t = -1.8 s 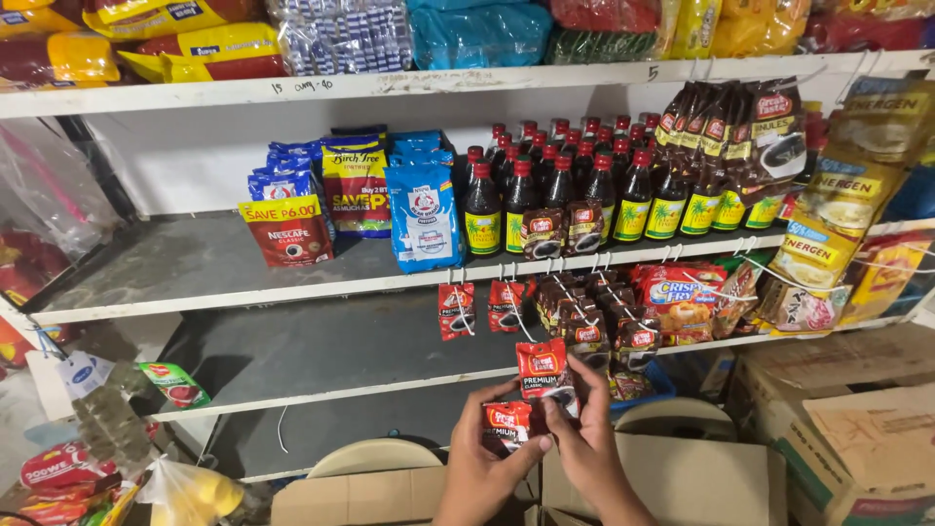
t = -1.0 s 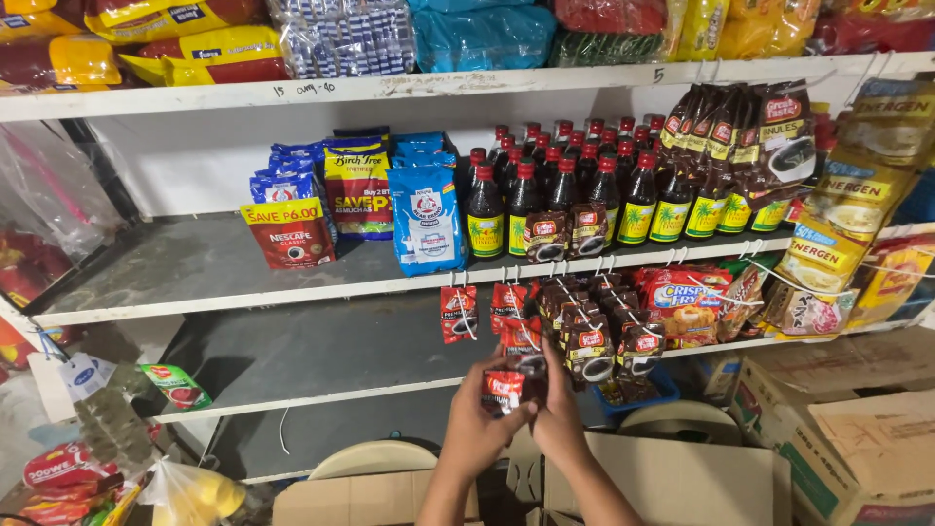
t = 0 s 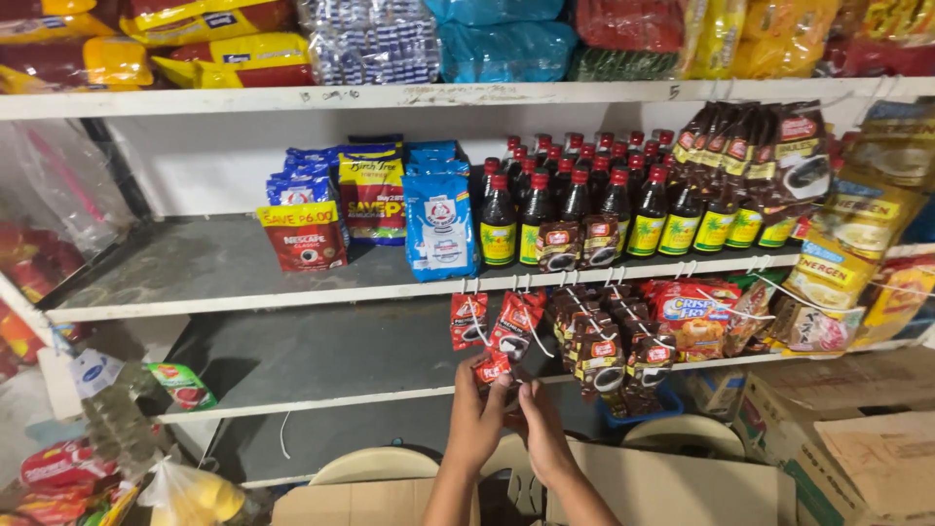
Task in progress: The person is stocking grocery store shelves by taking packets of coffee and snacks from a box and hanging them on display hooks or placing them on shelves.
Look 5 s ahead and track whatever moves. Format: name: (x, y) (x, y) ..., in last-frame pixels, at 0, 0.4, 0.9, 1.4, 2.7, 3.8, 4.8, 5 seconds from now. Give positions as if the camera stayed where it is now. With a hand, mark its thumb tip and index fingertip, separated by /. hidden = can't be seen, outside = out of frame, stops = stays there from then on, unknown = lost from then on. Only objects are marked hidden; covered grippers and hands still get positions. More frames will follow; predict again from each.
red Great Taste coffee sachet: (492, 371) (490, 392) (498, 373) (495, 381) (473, 323) (479, 329) stops
left hand: (508, 380)/(489, 356) (480, 374)/(482, 370) (483, 363)/(482, 347) (475, 357)/(475, 348) (461, 343)/(452, 334) outside outside outside
right hand: (527, 386)/(510, 376) (500, 409)/(495, 386) (507, 386)/(504, 373) (505, 387)/(499, 379) (479, 348)/(479, 352) outside outside outside

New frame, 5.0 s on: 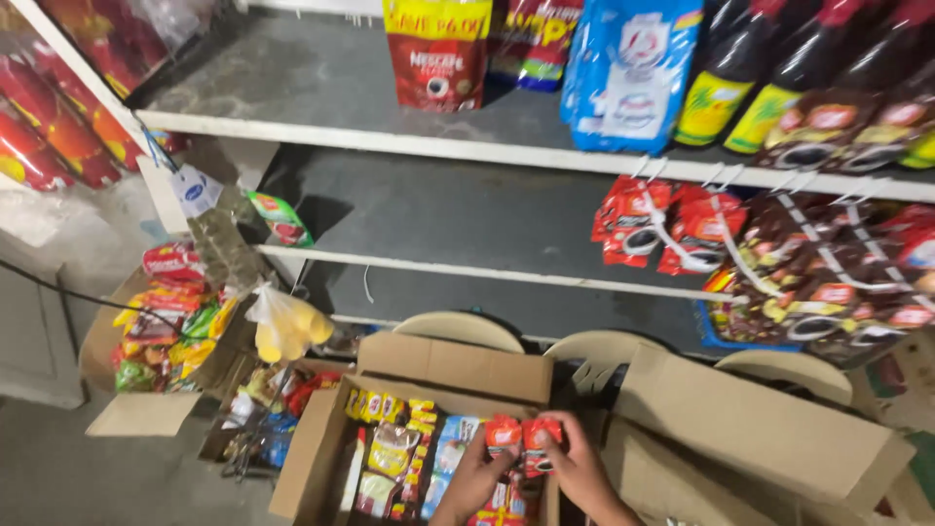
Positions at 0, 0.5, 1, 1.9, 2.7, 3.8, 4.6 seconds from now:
red Great Taste coffee sachet: (542, 444) (705, 401) (807, 358) (727, 240) (731, 258) stops
red Great Taste coffee sachet: (503, 441) (626, 381) (691, 330) (691, 305) (696, 310) (656, 248) (666, 250)
left hand: (512, 454)/(510, 430) (626, 394)/(609, 364) (703, 352)/(677, 310) (705, 326)/(677, 290) (716, 340)/(691, 297) (661, 269)/(636, 236) (504, 468)/(490, 459)
right hand: (541, 437)/(542, 419) (682, 406)/(698, 368) (776, 361)/(801, 314) (707, 270)/(681, 277) (703, 355)/(725, 313) (665, 280)/(689, 252) (528, 473)/(528, 456)

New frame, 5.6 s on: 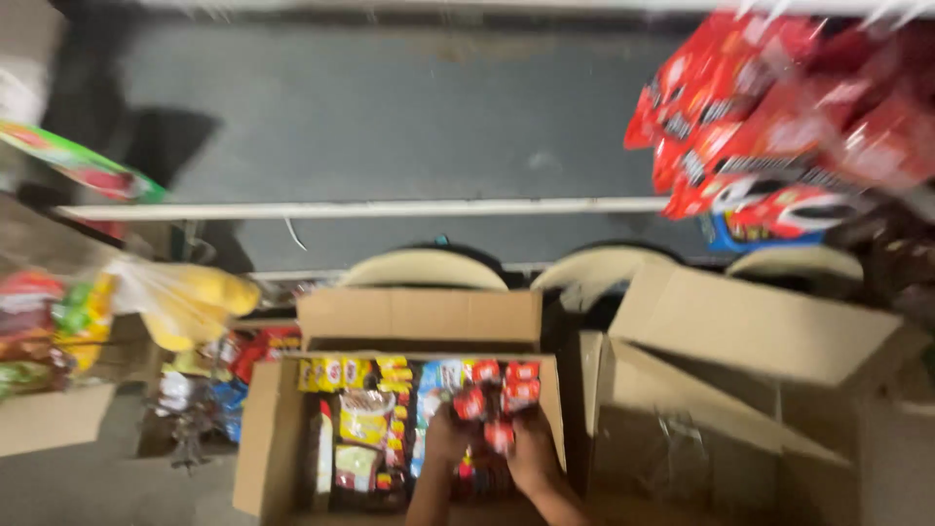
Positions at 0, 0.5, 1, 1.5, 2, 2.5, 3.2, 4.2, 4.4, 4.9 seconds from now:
red Great Taste coffee sachet: (520, 394) (578, 374) (876, 367) outside (896, 246) (887, 212) stops
red Great Taste coffee sachet: (470, 405) (514, 373) (726, 351) (815, 343) (825, 319) (794, 307) (869, 257) (735, 192) stops
left hand: (474, 423)/(465, 407) (516, 381)/(508, 359) (741, 381)/(694, 323) (845, 375)/(784, 305) (850, 356)/(788, 289) (821, 338)/(761, 276) outside/(862, 240) (575, 305)/(541, 275) (501, 389)/(486, 373) (498, 391)/(481, 369)
right hand: (512, 435)/(510, 406) (582, 366)/(576, 341) (826, 371)/(868, 335) (902, 341)/outside (834, 283)/(890, 225) (790, 288)/(771, 269) (855, 341)/(878, 248) (628, 281)/(603, 274) (524, 381)/(527, 370) (493, 404)/(520, 365)

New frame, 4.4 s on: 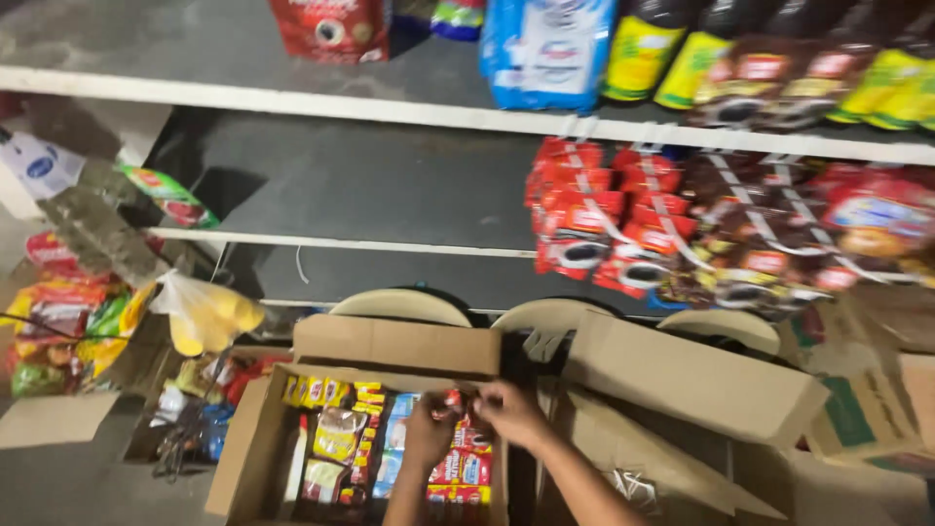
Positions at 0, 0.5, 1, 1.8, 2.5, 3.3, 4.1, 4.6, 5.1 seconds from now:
red Great Taste coffee sachet: hidden hidden (456, 399) (501, 402) (766, 409) (819, 348) (868, 379) stops
red Great Taste coffee sachet: hidden (447, 414) (442, 415) (456, 399) (568, 361) (608, 316) (628, 300) (602, 255) (590, 258)
red Great Taste coffee sachet: hidden (472, 410) (479, 408) (525, 419) (654, 372) (682, 352) (639, 362) (640, 370) (630, 326)
left hand: (457, 413)/(446, 399) (460, 424)/(447, 406) (469, 436)/(463, 411) (478, 397)/(488, 383) (633, 372)/(621, 343) (653, 293)/(630, 291) (660, 283)/(598, 245) (622, 253)/(575, 246) (615, 267)/(546, 242)
right hand: (475, 405)/(480, 398) (452, 433)/(479, 400) (470, 416)/(472, 398) (499, 442)/(521, 376) (640, 362)/(665, 336) (669, 332)/(694, 316) (666, 366)/(680, 332) (662, 383)/(679, 348) (649, 338)/(658, 308)

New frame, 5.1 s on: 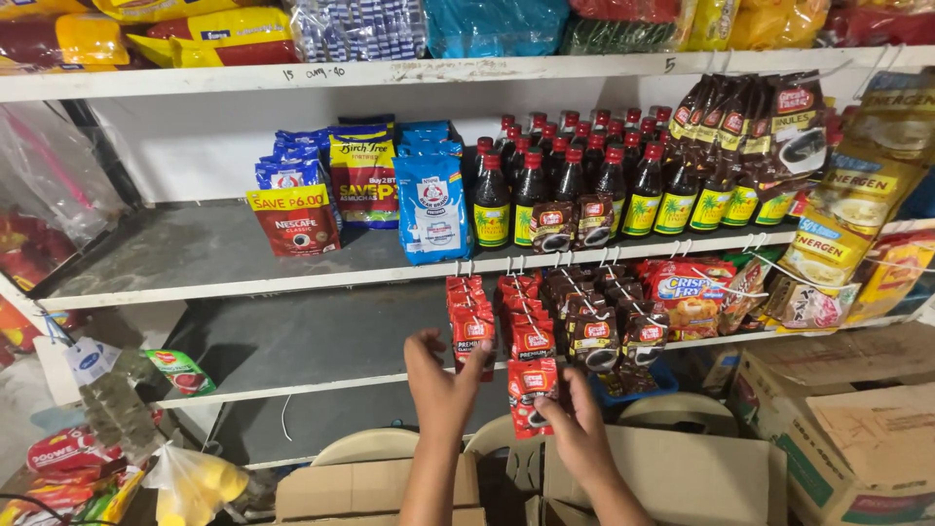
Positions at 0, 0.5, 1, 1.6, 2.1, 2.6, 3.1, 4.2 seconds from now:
red Great Taste coffee sachet: (533, 396) (548, 380) (546, 371) (539, 364) (547, 366) stops
left hand: (484, 342)/(438, 335) (532, 398)/(517, 375) (530, 381)/(522, 363) (529, 392)/(517, 378) (548, 475)/(550, 457) outside outside outside
right hand: (541, 398)/(545, 376) (556, 391)/(579, 350) (554, 382)/(567, 347) (546, 405)/(566, 363) (551, 472)/(534, 448) (585, 514)/outside outside outside

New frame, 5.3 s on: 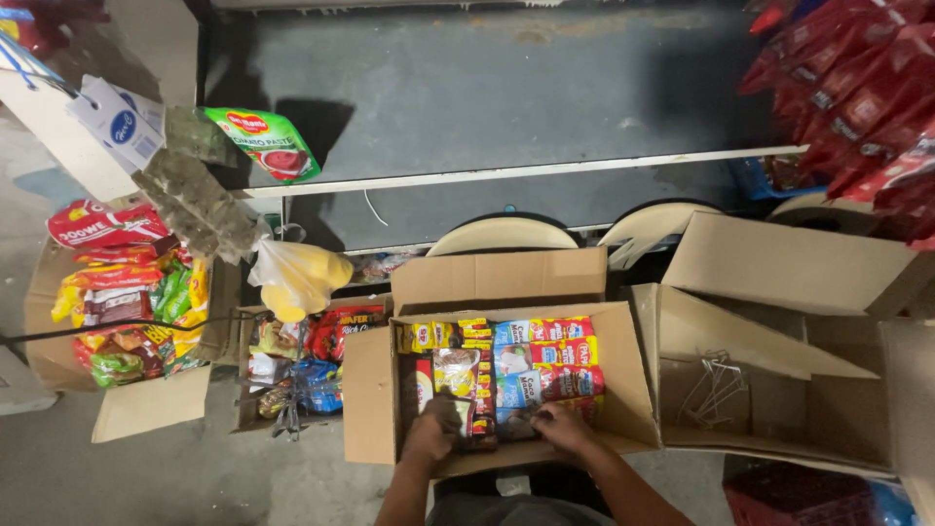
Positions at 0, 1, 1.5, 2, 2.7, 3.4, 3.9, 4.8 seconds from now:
Coffee-mate creamer pouch: (454, 418) (456, 389) (517, 353) (606, 306) (854, 188) outside outside outside
left hand: (445, 432)/(436, 390) (456, 412)/(448, 404) (515, 384)/(511, 343) (621, 333)/(603, 300) (875, 251)/(841, 216) outside outside outside
right hand: (532, 420)/(534, 419) (520, 408)/(523, 406) (544, 375)/(535, 353) (654, 314)/(602, 294) (829, 250)/(804, 197) outside outside outside

